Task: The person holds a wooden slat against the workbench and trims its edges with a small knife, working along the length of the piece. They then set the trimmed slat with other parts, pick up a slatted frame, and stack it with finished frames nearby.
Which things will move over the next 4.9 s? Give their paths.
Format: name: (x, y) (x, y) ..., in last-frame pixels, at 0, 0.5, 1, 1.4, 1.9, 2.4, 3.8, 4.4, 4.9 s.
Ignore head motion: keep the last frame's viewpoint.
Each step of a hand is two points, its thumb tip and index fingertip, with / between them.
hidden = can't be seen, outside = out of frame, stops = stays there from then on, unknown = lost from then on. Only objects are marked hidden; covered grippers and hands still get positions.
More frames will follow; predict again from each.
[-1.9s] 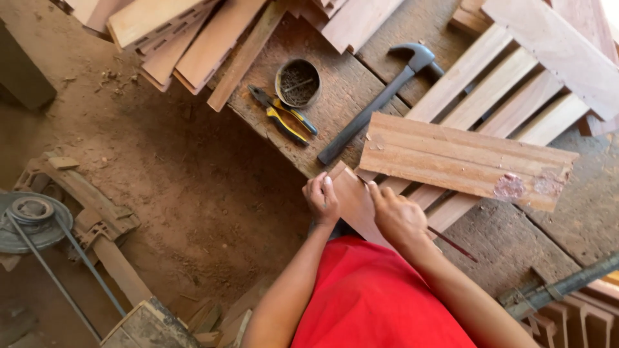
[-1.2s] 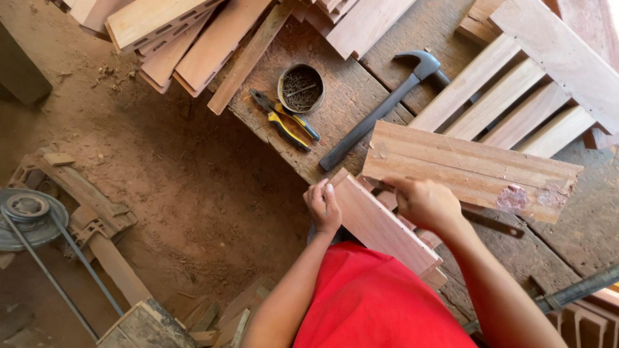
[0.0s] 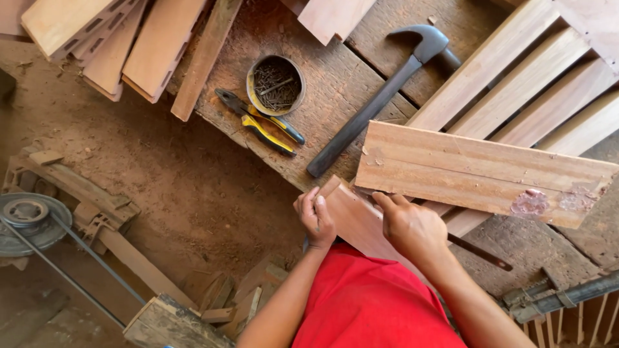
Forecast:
long thin metal knife blade: (437, 232) (425, 236) (432, 241) (430, 250) (425, 241) (401, 241) (399, 238) (434, 247) (422, 233)
right hand: (391, 210)/(377, 198) (391, 217)/(377, 207) (386, 219)/(377, 205) (388, 221)/(381, 210) (399, 230)/(386, 210) (386, 234)/(373, 212) (382, 231)/(368, 209) (390, 224)/(374, 205) (386, 221)/(367, 210)

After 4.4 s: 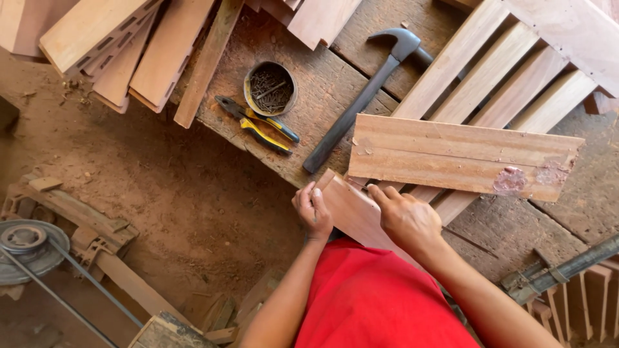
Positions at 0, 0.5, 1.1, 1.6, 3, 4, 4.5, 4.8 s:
long thin metal knife blade: (431, 222) (419, 209) (417, 236) (441, 242) (426, 210) (491, 264) (485, 267) (476, 268)
left hand: (318, 190)/(318, 182) (316, 191)/(316, 183) (317, 191)/(317, 182) (316, 191)/(315, 182) (314, 192)/(314, 184) (313, 195)/(308, 187) (380, 245)/(371, 217) (380, 245)/(371, 216)
right hand: (387, 204)/(371, 188) (383, 201)/(365, 193) (371, 211)/(365, 194) (392, 218)/(383, 202) (381, 199)/(372, 195) (466, 254)/(453, 243) (441, 246)/(436, 235) (440, 246)/(433, 238)

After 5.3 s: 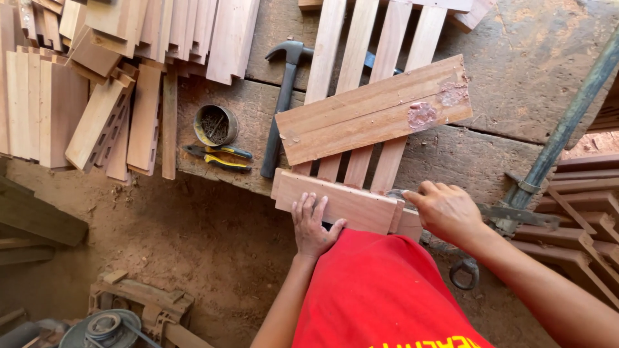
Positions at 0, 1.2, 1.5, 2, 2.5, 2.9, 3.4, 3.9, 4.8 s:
long thin metal knife blade: (472, 209) (453, 208) (441, 216) (452, 206) (461, 197) (445, 170) (454, 207) (467, 213) (465, 202)
right hand: (422, 204)/(410, 199) (408, 199)/(399, 192) (409, 208)/(399, 201) (411, 201)/(400, 195) (407, 187)/(401, 190) (408, 174)/(396, 178) (406, 198)/(394, 195) (421, 203)/(405, 196) (419, 193)/(406, 188)

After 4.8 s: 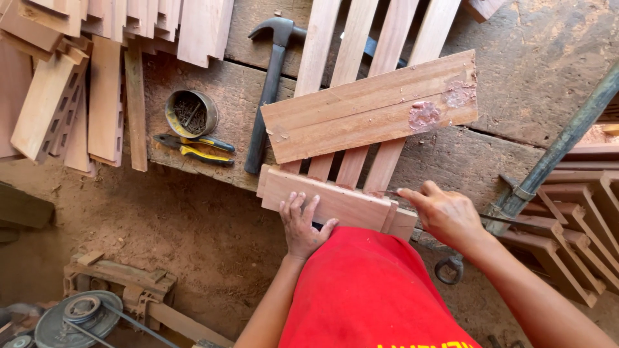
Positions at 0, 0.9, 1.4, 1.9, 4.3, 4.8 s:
long thin metal knife blade: (464, 213) (453, 211) (439, 217) (435, 217) hidden hidden
wooden board with pink putty blobs: (371, 107) (371, 107) (371, 107) (371, 107) outside outside
left hand: (338, 220)/(319, 198) (338, 220)/(319, 197) (338, 220)/(319, 197) (339, 221)/(318, 198) (69, 140)/(11, 142) (72, 129)/(35, 139)
right hand: (418, 199)/(404, 193) (405, 206)/(391, 200) (401, 207)/(387, 200) (404, 209)/(393, 203) unknown

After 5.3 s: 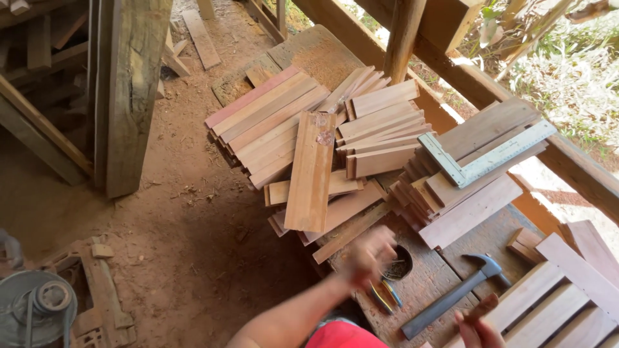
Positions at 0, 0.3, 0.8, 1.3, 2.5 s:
long thin metal knife blade: (476, 313) (383, 226) (320, 159) (346, 162) hidden
slatted wooden frame: (551, 311) (551, 311) (551, 311) (551, 311) outside
left hand: (393, 253)/(387, 246) (367, 260)/(379, 244) (312, 177)/(307, 170) (365, 216)/(366, 204) outside
right hand: (456, 315)/(459, 309) (418, 288)/(429, 265) (430, 342)/(432, 334) outside outside

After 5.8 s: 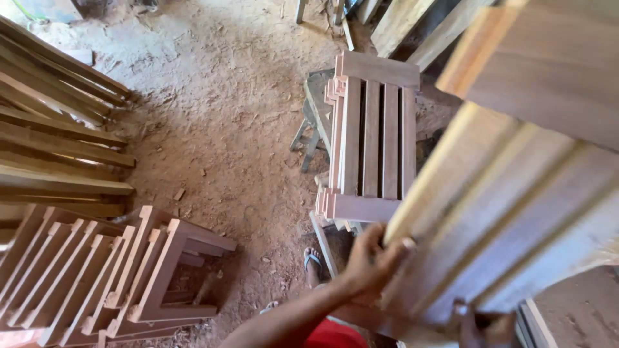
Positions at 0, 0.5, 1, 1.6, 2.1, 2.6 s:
slatted wooden frame: (517, 193) (390, 190) (382, 193) (372, 195) stops
left hand: (410, 246)/(400, 237) (367, 211)/(349, 188) (352, 214)/(338, 190) (278, 221)/(263, 209) unknown
right hand: (465, 302)/(484, 288) (410, 237)/(429, 235) (405, 244)/(425, 236) (454, 253)/(462, 245) (448, 269)/(461, 257) (350, 232)/(347, 218)

